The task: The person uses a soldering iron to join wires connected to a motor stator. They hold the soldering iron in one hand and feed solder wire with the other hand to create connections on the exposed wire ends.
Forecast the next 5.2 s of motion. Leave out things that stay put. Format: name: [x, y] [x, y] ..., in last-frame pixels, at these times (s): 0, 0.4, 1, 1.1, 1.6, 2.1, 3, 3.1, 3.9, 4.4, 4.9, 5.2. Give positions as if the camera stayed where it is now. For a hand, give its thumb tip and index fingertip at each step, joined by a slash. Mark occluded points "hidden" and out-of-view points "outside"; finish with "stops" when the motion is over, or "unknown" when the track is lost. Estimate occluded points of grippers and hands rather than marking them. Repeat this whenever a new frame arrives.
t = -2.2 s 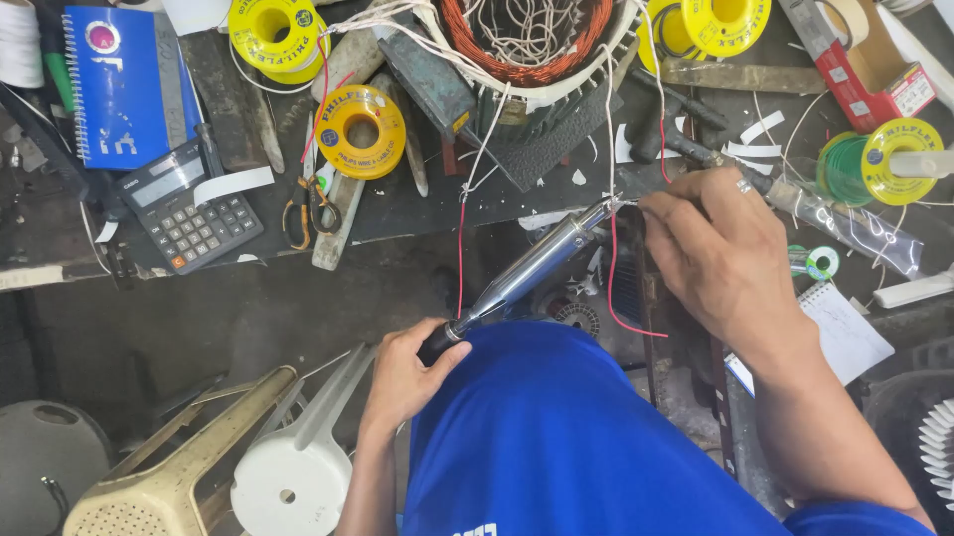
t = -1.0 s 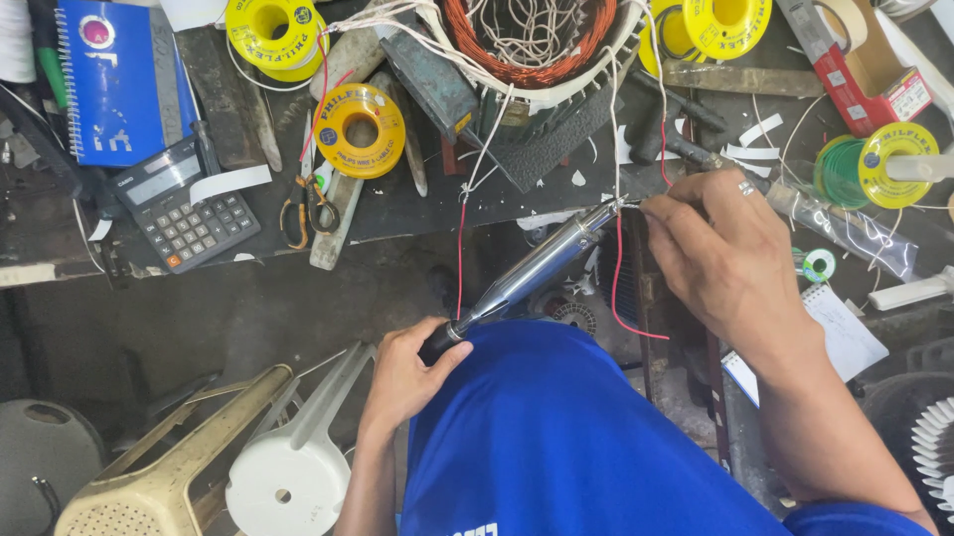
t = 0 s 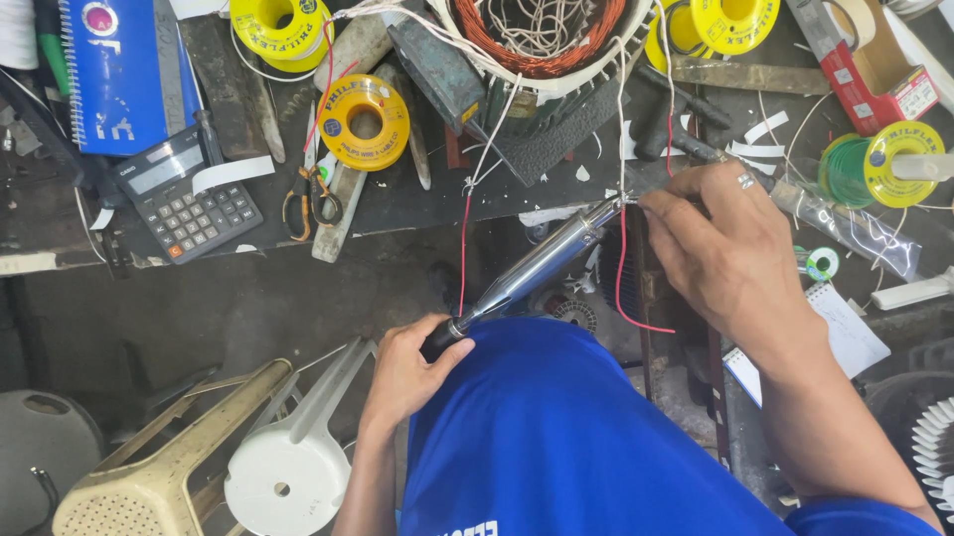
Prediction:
chrome soldering iron with black handle: [523, 272] [523, 271] [525, 273] [524, 273] [522, 273] [522, 274] [526, 274] [526, 274] [522, 269] [498, 269] [484, 274] [481, 270]
short piece of solder wire: [634, 203] [632, 206] [633, 205] [632, 204] [627, 206] [625, 204] [633, 202] [633, 203] [630, 270] [625, 248] [617, 235] hidden
white and red lead wire: [623, 205] [623, 205] [623, 205] [623, 205] [623, 205] [623, 205] [623, 205] [623, 205] [620, 203] [617, 198] [611, 194] [595, 182]
left hand: [472, 341]/[458, 327] [471, 340]/[459, 325] [472, 341]/[459, 326] [471, 341]/[457, 327] [469, 341]/[457, 328] [470, 341]/[457, 328] [471, 341]/[458, 329] [473, 340]/[459, 327] [470, 336]/[460, 323] [454, 339]/[446, 329] [442, 342]/[432, 337] [441, 342]/[432, 338]
right hand: [653, 209]/[653, 193] [655, 214]/[653, 197] [657, 214]/[651, 196] [658, 210]/[651, 195] [648, 216]/[647, 204] [645, 216]/[637, 205] [657, 211]/[645, 197] [657, 211]/[647, 196] [604, 273]/[611, 268] [602, 245]/[610, 239] [593, 240]/[595, 226] [606, 167]/[631, 114]

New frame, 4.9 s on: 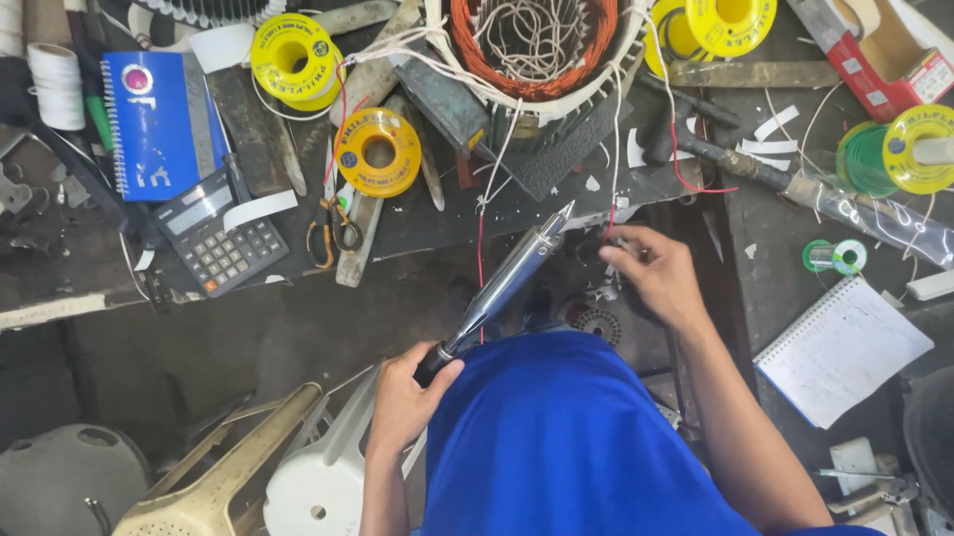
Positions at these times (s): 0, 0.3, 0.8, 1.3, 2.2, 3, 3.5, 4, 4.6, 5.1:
chrome soldering iron with black handle: [498, 292] [494, 288] [508, 295] [505, 294] [490, 297] [490, 284] [489, 288] [477, 306] [471, 305] [480, 310]
motor stator with copper windings: [534, 48] [534, 48] [531, 36] [527, 40] [528, 32] [498, 25] [498, 25] [485, 60] [493, 55] [509, 33]
black square rubber mat: [556, 155] [556, 155] [547, 161] [544, 161] [534, 160] [571, 137] [571, 137] [571, 137] [571, 137] [568, 144]
left hand: [460, 361]/[451, 357] [459, 361]/[451, 357] [472, 367]/[463, 354] [470, 366]/[460, 359] [460, 372]/[453, 364] [480, 358]/[470, 354] [484, 369]/[476, 367] [480, 380]/[469, 375] [473, 380]/[464, 378] [475, 386]/[466, 383]
right hand: [602, 252]/[603, 238] [611, 179]/[631, 127] [602, 184]/[619, 126] [613, 141]/[614, 127] [610, 142]/[614, 132] [579, 183]/[587, 194] outside outside outside [597, 83]/[602, 79]

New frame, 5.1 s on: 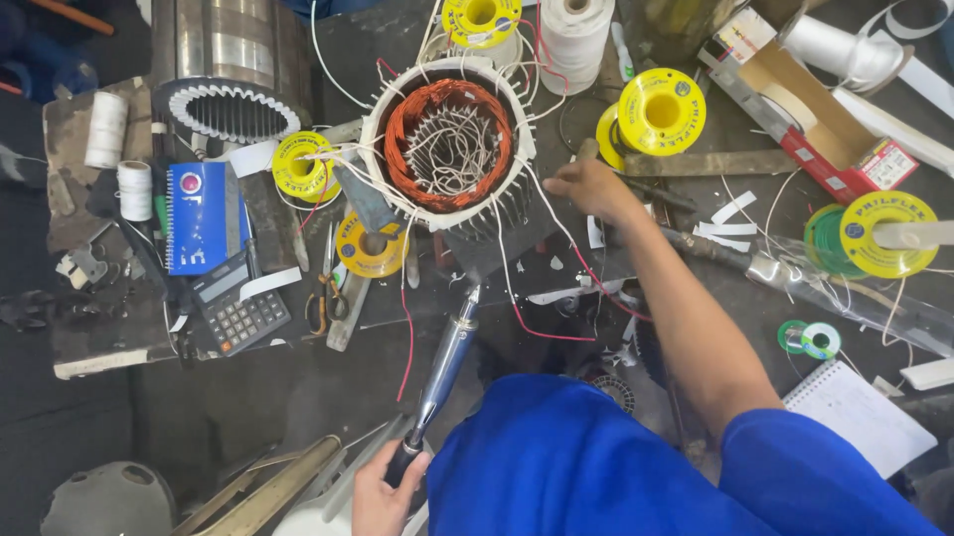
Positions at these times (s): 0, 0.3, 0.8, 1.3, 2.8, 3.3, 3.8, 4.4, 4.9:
chrome soldering iron with black handle: [440, 381] [439, 386] [445, 381] [429, 369] [457, 368] [456, 363] [451, 362] [473, 362] [477, 364]
short piece of solder wire: hidden hidden [551, 237] [534, 310] [551, 328] [547, 305] [550, 326] [553, 350] [559, 353]
motor stator with copper windings: [450, 153] [448, 150] [459, 152] [414, 201] stops
black square rubber mat: [495, 243] [487, 243] [472, 255] [453, 261] stops
white and red lead wire: [575, 249] [575, 249] [511, 238] [474, 318] [481, 331] [479, 321] [486, 317] [475, 324] [484, 326]
left hand: [426, 455]/[422, 451] [422, 455]/[420, 453] [417, 451]/[413, 455] [402, 440]/[398, 440] [423, 430]/[417, 423] [421, 426]/[416, 420] [420, 426]/[413, 421] [432, 423]/[427, 413] [431, 427]/[426, 415]
right hand: [544, 183]/[556, 176] [543, 210]/[550, 221] [537, 251]/[548, 273] [521, 315]/[512, 308] [524, 327]/[534, 313] [533, 300]/[524, 299] [547, 299]/[532, 301] [528, 352]/[536, 332] [537, 352]/[543, 335]

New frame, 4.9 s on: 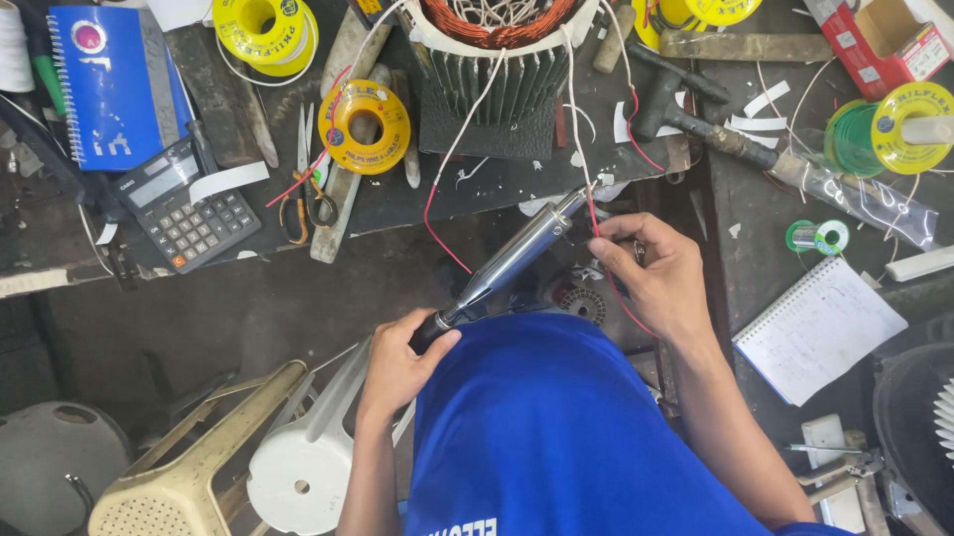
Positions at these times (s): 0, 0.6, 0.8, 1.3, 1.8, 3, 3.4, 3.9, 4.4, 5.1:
short piece of solder wire: [620, 243] hidden hidden hidden [597, 262] hidden hidden hidden hidden [613, 185]
white and red lead wire: [590, 194] [596, 192] [596, 192] [596, 192] [557, 193] [561, 189] [568, 190] [577, 194] stops
left hand: [457, 334]/[448, 322] [460, 328]/[450, 316] [462, 326]/[451, 317] [457, 330]/[447, 319] [447, 330]/[437, 320] stops
right hand: [594, 243]/[600, 223] [663, 238]/[646, 213] [724, 229]/[731, 160] [644, 236]/[609, 236] [558, 281]/[570, 234] [560, 284]/[557, 281] [565, 282]/[563, 275] [655, 235]/[633, 209] [719, 196]/[698, 164] [640, 198]/[648, 205]

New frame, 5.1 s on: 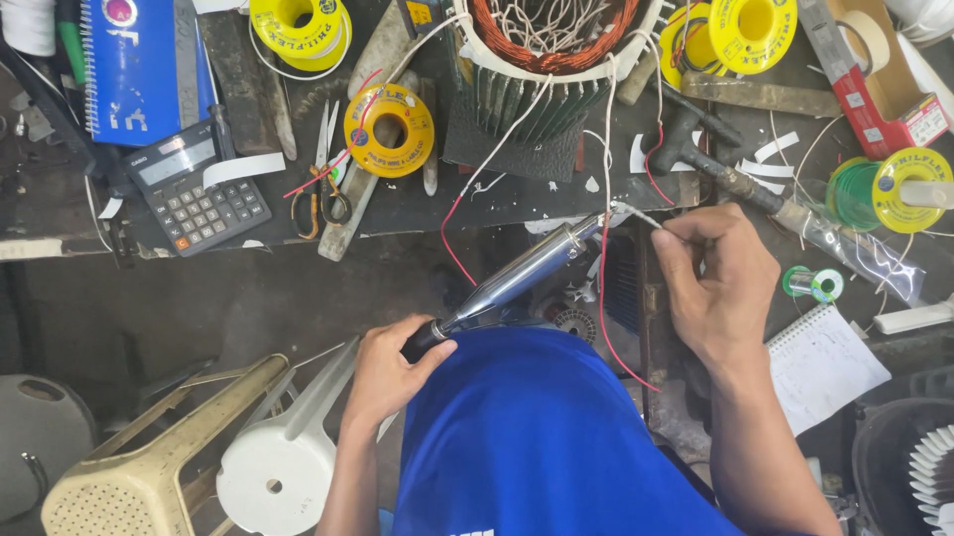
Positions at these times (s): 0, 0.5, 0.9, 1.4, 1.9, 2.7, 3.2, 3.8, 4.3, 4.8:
short piece of solder wire: [641, 216] [644, 221] [640, 224] [634, 230] [627, 231] [623, 223] [622, 223] [623, 224] [624, 226] [615, 230]
right hand: [666, 231]/[674, 239] [656, 225]/[662, 220] [649, 230]/[656, 225] [641, 236]/[651, 230] [636, 234]/[644, 230] [633, 228]/[639, 224] [630, 228]/[635, 224] [634, 229]/[640, 225] [633, 231]/[640, 226] [623, 236]/[628, 232]

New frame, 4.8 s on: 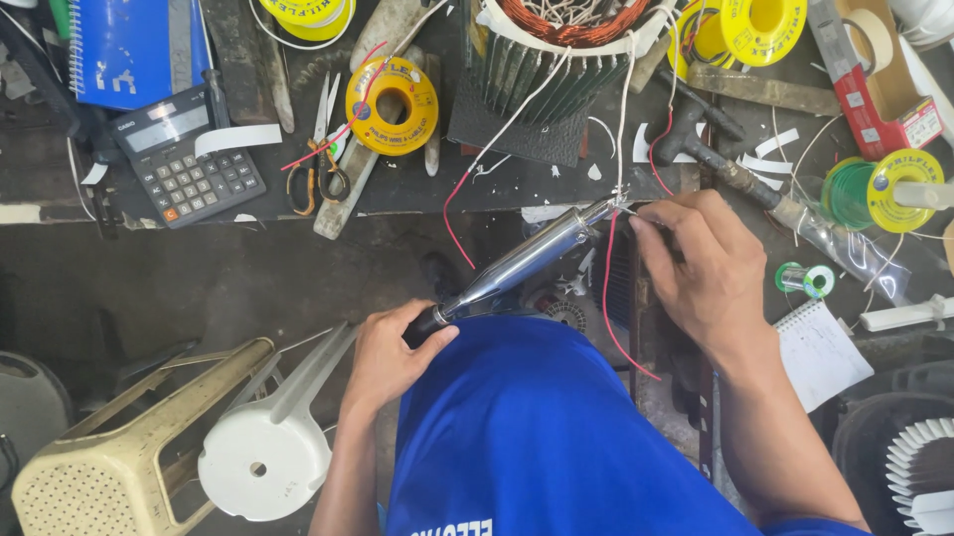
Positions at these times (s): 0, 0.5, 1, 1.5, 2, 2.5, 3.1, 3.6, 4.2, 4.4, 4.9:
chrome soldering iron with black handle: [514, 268] [514, 269] [515, 269] [516, 269] [517, 268] [516, 265] [508, 259] [481, 263] [480, 264] [476, 265] [462, 268]
short piece of solder wire: [629, 210] [629, 214] [634, 213] [636, 214] [642, 195] [656, 240] [651, 270] [622, 245] [606, 240] [601, 229] hidden
motor stator with copper windings: [572, 24] [572, 24] [572, 24] [572, 24] [572, 24] [572, 24] [572, 24] [572, 24] [572, 24] [572, 24] outside
white and red lead wire: [616, 205] [616, 205] [616, 205] [616, 205] [616, 205] [616, 205] [635, 198] [615, 197] [607, 191] [591, 170] [591, 170]
left hand: [456, 331]/[442, 315] [455, 332]/[441, 317] [456, 332]/[443, 315] [457, 332]/[444, 317] [458, 330]/[445, 313] [458, 327]/[445, 313] [453, 323]/[441, 312] [436, 330]/[424, 321] [438, 337]/[426, 324] [435, 337]/[423, 326] [423, 341]/[417, 329]
right hand: [636, 216]/[642, 212] [639, 221]/[644, 215] [645, 219]/[650, 213] [644, 219]/[651, 212] [647, 197]/[656, 193] [634, 252]/[643, 237] [630, 269]/[628, 270] [602, 242]/[607, 238] [588, 237]/[591, 233] [598, 225]/[591, 224] [579, 195]/[566, 152]

